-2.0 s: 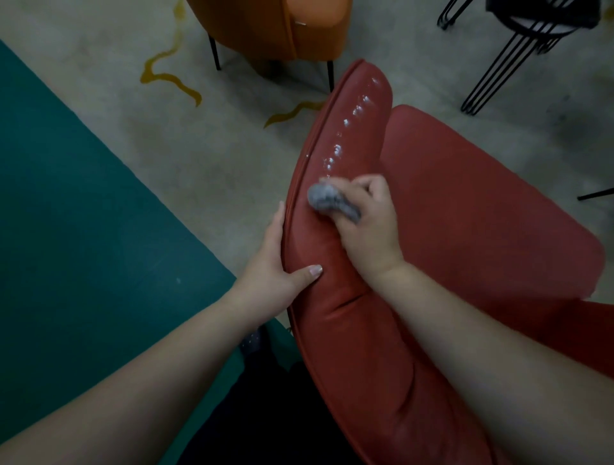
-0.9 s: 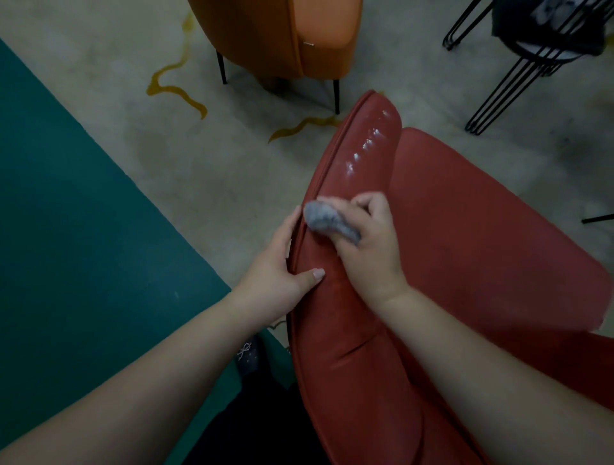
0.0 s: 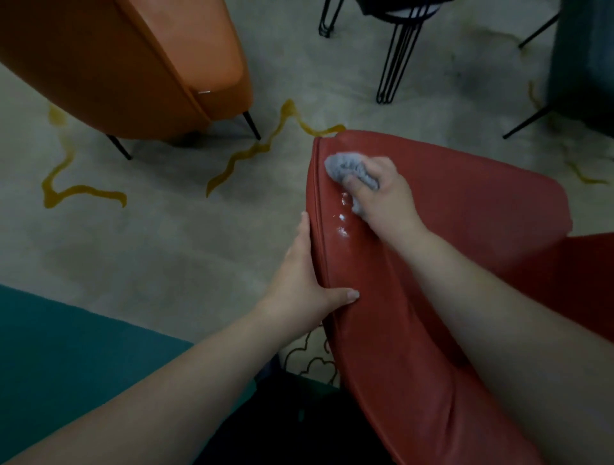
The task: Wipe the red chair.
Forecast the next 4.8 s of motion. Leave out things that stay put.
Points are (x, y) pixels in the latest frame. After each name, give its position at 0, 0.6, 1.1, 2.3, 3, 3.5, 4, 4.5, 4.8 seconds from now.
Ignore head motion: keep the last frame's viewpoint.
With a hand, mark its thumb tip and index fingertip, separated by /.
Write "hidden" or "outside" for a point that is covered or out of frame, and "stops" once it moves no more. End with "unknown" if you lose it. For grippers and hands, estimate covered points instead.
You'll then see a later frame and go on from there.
crumpled grey cloth: (349, 171) (337, 204) (341, 228) (365, 274) (381, 296) (386, 226) (201, 155) (211, 104) (270, 27)
left hand: (361, 295)/(307, 208) (360, 293)/(306, 210) (356, 299)/(312, 234) (353, 299)/(312, 235) (341, 310)/(309, 244) (186, 268)/(174, 216) outside outside/(9, 116) (77, 56)/(81, 45)
right hand: (344, 178)/(342, 167) (333, 214)/(328, 184) (340, 238)/(328, 205) (374, 280)/(352, 253) (378, 304)/(362, 275) (384, 220)/(382, 187) (185, 138)/(204, 112) (199, 85)/(214, 67) (259, 7)/outside

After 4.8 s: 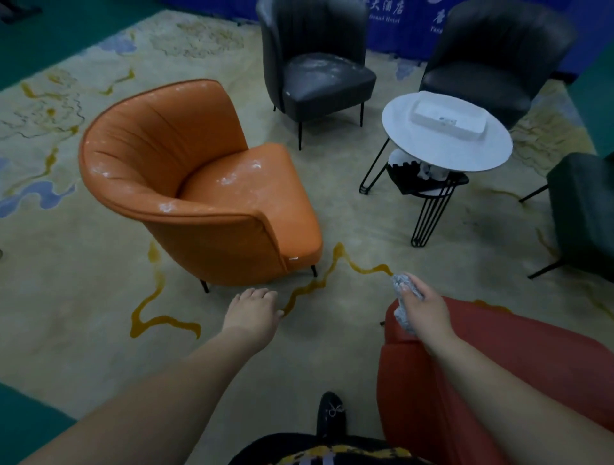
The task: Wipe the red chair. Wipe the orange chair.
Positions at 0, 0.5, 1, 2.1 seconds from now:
crumpled grey cloth: (405, 292) (383, 220) (373, 172) (335, 105)
left hand: (283, 306)/(276, 291) (293, 241)/(290, 230) (303, 185)/(301, 178) (298, 143)/(287, 142)
right hand: (401, 285)/(401, 273) (381, 212)/(382, 206) (372, 165)/(374, 162) (331, 102)/(327, 102)

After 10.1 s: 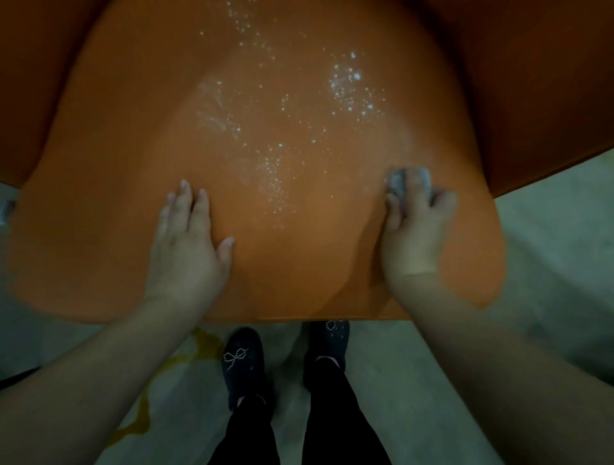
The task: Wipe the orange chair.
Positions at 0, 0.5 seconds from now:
crumpled grey cloth: (409, 183) (380, 158)
right hand: (396, 199)/(411, 169) (379, 172)/(384, 139)

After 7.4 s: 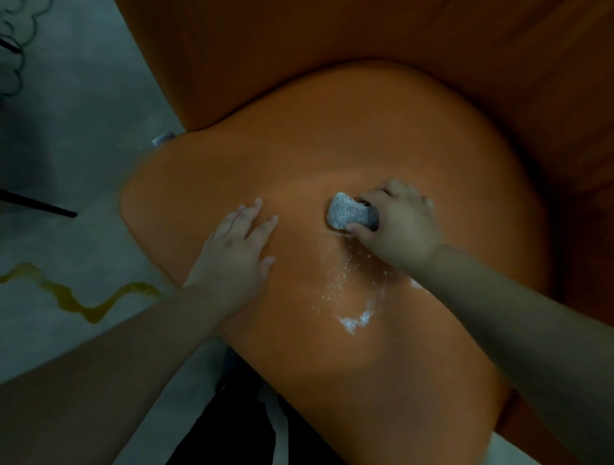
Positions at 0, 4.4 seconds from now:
crumpled grey cloth: (348, 213) (369, 273)
left hand: (270, 258)/(271, 215) (225, 278)/(229, 237)
right hand: (349, 221)/(358, 192) (356, 287)/(390, 264)

